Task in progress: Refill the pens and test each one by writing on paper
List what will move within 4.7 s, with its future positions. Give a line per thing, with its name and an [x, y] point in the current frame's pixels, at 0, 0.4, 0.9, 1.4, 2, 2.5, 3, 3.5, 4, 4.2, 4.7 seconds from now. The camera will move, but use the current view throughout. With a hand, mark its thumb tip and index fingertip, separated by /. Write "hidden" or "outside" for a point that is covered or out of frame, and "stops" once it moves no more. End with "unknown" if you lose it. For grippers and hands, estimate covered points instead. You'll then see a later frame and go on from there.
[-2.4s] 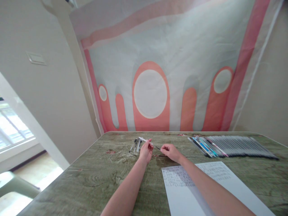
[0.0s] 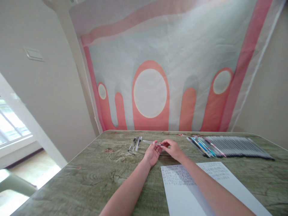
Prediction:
right hand: [162, 147]/[161, 145] [162, 147]/[162, 145] [163, 145]/[162, 146] [162, 145]/[162, 149] [163, 144]/[163, 147] [162, 144]/[164, 149] stops

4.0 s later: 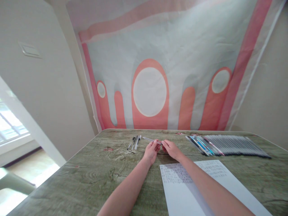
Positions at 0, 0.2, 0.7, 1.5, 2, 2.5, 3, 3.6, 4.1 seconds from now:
translucent pen barrel: [152, 140] [152, 140] [152, 140] [167, 142] [193, 136] [253, 170] [251, 170] [252, 170] [256, 170]
left hand: [156, 141]/[157, 141] [156, 141]/[157, 141] [156, 141]/[157, 141] [167, 145]/[170, 148] [186, 184]/[186, 170] stops
right hand: [163, 142]/[164, 149] [162, 143]/[163, 148] [162, 143]/[163, 148] [166, 142]/[162, 137] [188, 136]/[186, 137] [238, 168]/[239, 173] [237, 169]/[239, 174] [238, 170]/[239, 174] [240, 168]/[241, 173]

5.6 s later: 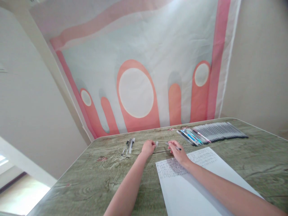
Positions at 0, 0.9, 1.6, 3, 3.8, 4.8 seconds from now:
translucent pen barrel: [174, 146] [170, 151] [169, 154] [168, 159] stops
small black pen end plug: [180, 150] [178, 159] [177, 163] [178, 171] stops
right hand: [170, 144]/[169, 145] [167, 150]/[164, 147] [166, 155]/[163, 150] [166, 160]/[161, 155] stops

